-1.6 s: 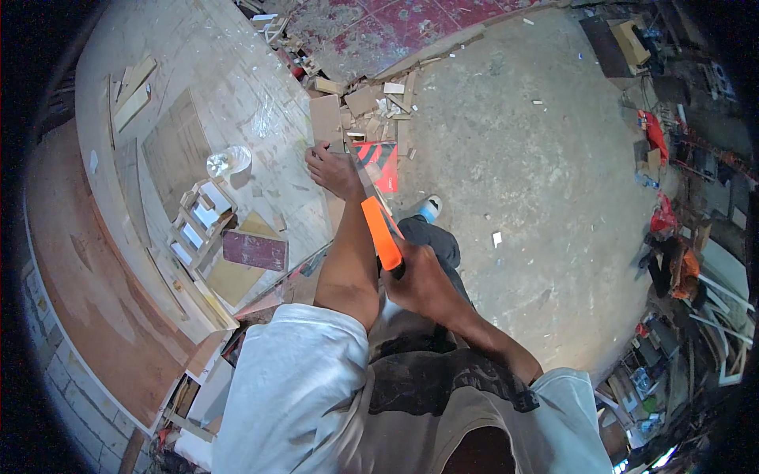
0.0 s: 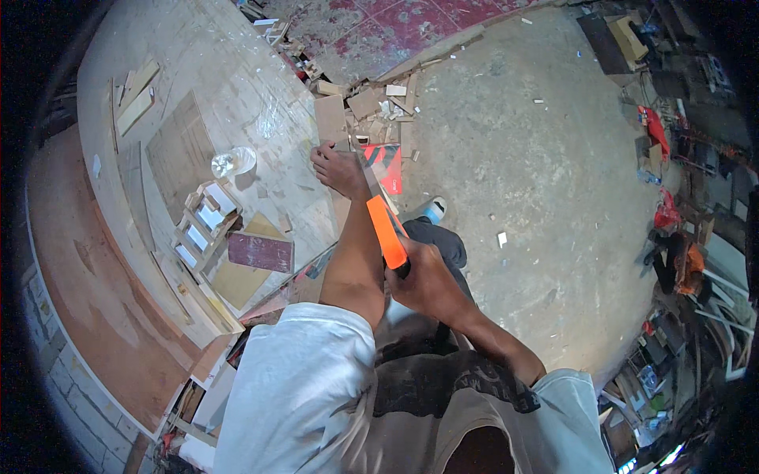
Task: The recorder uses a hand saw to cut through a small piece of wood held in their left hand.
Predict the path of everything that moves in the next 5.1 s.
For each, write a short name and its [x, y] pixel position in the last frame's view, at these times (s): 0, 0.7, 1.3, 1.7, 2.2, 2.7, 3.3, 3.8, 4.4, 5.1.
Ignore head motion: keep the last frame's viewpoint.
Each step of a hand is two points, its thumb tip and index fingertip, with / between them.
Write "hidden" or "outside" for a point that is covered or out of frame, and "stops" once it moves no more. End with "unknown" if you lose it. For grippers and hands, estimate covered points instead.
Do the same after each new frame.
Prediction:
right hand: [392, 267]/[392, 255] [395, 260]/[395, 249] [388, 260]/[384, 243] [386, 255]/[384, 237] [389, 253]/[388, 238] [389, 257]/[387, 244] [391, 272]/[392, 259] [396, 272]/[395, 261] [387, 256]/[388, 242] [383, 261]/[385, 250]

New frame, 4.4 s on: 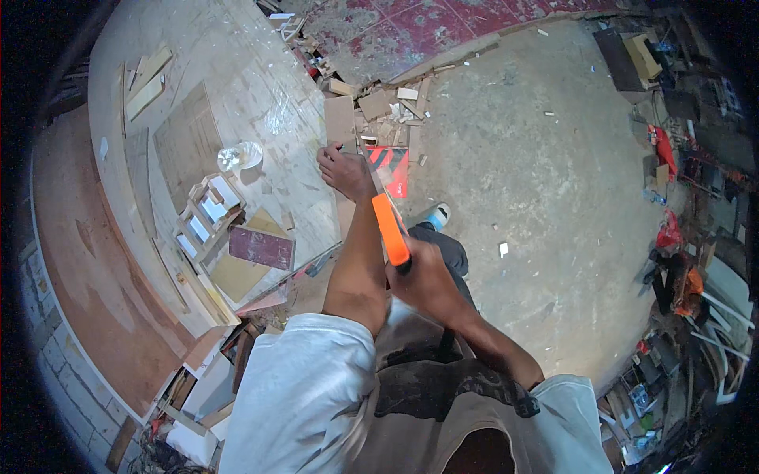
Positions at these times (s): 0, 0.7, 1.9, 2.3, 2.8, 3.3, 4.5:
hand saw with orange handle: [385, 218] [380, 219] [389, 204] [390, 224] [385, 223] [395, 209] [382, 200]
right hand: [388, 262]/[391, 248] [385, 267]/[387, 256] [388, 238]/[394, 237] [392, 265]/[393, 254] [393, 270]/[395, 264] [396, 253]/[397, 242] [386, 236]/[389, 232]

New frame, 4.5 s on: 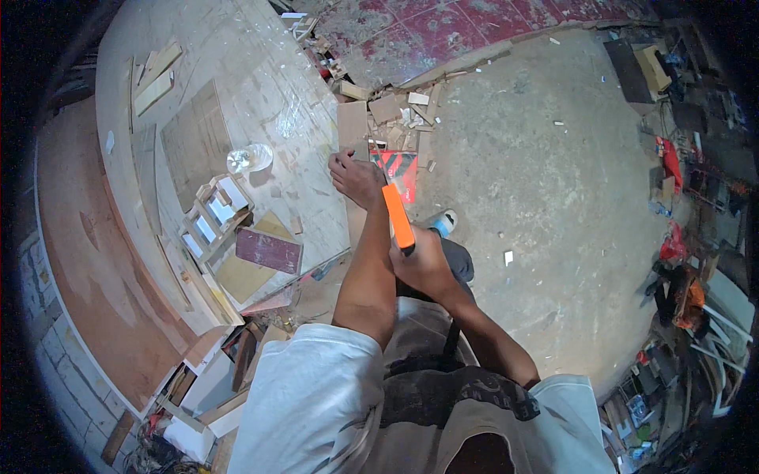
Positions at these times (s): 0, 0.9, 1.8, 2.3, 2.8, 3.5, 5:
hand saw with orange handle: [395, 209] [399, 223] [430, 170] [430, 159] [441, 145] [486, 222] [474, 210]
small brown wood block: hidden hidden [408, 179] [402, 178] [418, 177] [440, 255] [444, 226]
short pale wooden board: hidden hidden [394, 210] [394, 210] [394, 210] [394, 210] [375, 196]
left hand: [356, 162]/[350, 151] [357, 162]/[350, 151] [361, 155]/[353, 148] [351, 169]/[338, 165] [350, 180]/[343, 172] [426, 269]/[419, 247] [420, 215]/[380, 177]
right hand: [397, 245]/[401, 242] [398, 257]/[403, 257] [413, 187]/[420, 176] [409, 184]/[415, 176] [429, 188]/[435, 170] [469, 279]/[470, 246] [460, 227]/[463, 228]

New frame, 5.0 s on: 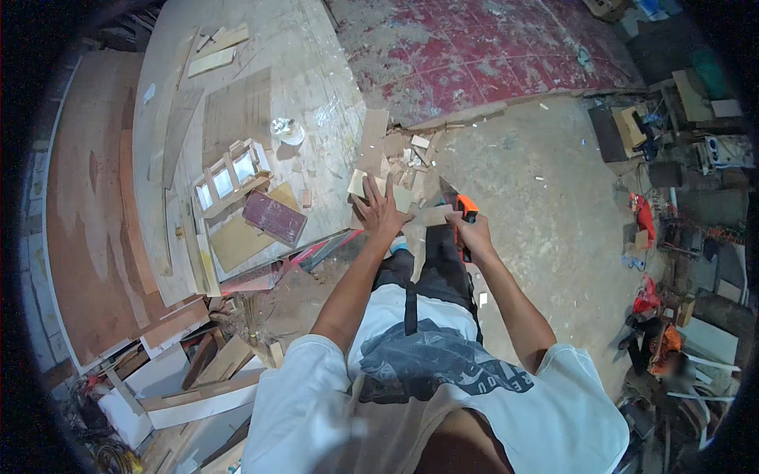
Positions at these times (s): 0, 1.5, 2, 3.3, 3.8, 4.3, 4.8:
hand saw with orange handle: [461, 204] [421, 183] stops
small brown wood block: [435, 216] [398, 191] [398, 189] [401, 186] [403, 186] hidden hidden
long brown wooden plank: [371, 156] [356, 155] [365, 166] [358, 201] [361, 201] [355, 199] [347, 203]
short pale wooden board: [379, 191] [339, 200] [350, 212] [316, 238] [319, 237] [333, 243] [333, 243]
left hand: [413, 216]/[388, 174] [352, 176]/[339, 154] [354, 191]/[345, 169] [337, 224]/[335, 196] [340, 223]/[338, 193] [340, 219]/[315, 189] [331, 230]/[297, 210]
right hand: [449, 216]/[451, 221] [411, 190]/[414, 196] [411, 187]/[416, 194] [404, 185]/[410, 191] [404, 184]/[414, 192] [393, 186]/[407, 193] [396, 187]/[406, 192]

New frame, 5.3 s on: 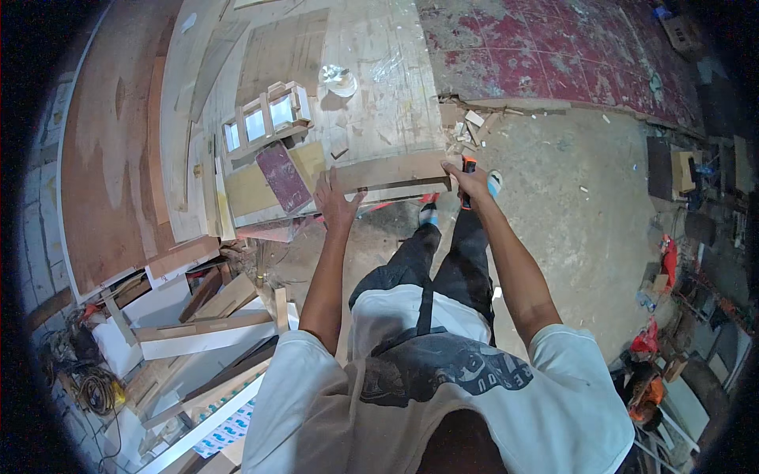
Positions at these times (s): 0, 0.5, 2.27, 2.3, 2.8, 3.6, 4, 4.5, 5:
hand saw with orange handle: [468, 164] [468, 164] [437, 238] [437, 241] [461, 262] [505, 198] [488, 159] [472, 160] [474, 155]
long brown wooden plank: [387, 171] [392, 170] hidden hidden [363, 176] stops
short pale wooden board: [364, 211] [364, 211] [411, 260] [412, 263] [429, 296] [417, 197] [413, 172] [405, 175] [405, 175]
left hand: [363, 193]/[331, 167] [369, 191]/[346, 167] [424, 267]/[404, 265] [425, 272]/[405, 269] [432, 307]/[416, 288] [401, 212]/[392, 183] [398, 190]/[391, 161] [346, 178]/[337, 160] [348, 160]/[342, 144]
right hand: [441, 163]/[457, 174] [444, 161]/[462, 173] [432, 261]/[429, 258] [434, 262]/[431, 260] [451, 276]/[453, 274] [484, 210]/[482, 204] [467, 172]/[474, 181] [451, 173]/[464, 182] [441, 176]/[461, 183]

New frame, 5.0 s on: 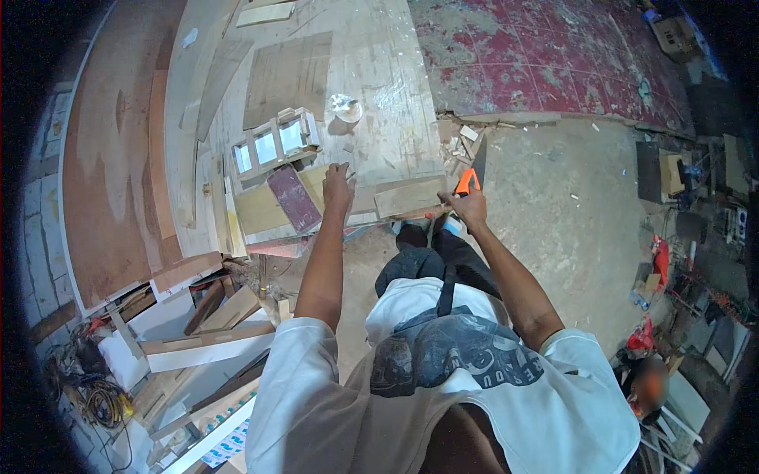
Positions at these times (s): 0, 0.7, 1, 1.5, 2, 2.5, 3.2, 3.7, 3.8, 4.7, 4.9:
hand saw with orange handle: [471, 175] [471, 179] [463, 177] [464, 178] [465, 177] [462, 178] [468, 181] [468, 181] [464, 178] [464, 181] [456, 181]
left hand: [353, 180]/[347, 165] [324, 192]/[315, 187] [314, 193]/[314, 198] [314, 192]/[320, 204] [328, 189]/[320, 199] [324, 176]/[314, 189] [345, 194]/[331, 183] [339, 212]/[333, 182] [335, 210]/[333, 182] [399, 212]/[396, 176] [418, 211]/[415, 181]

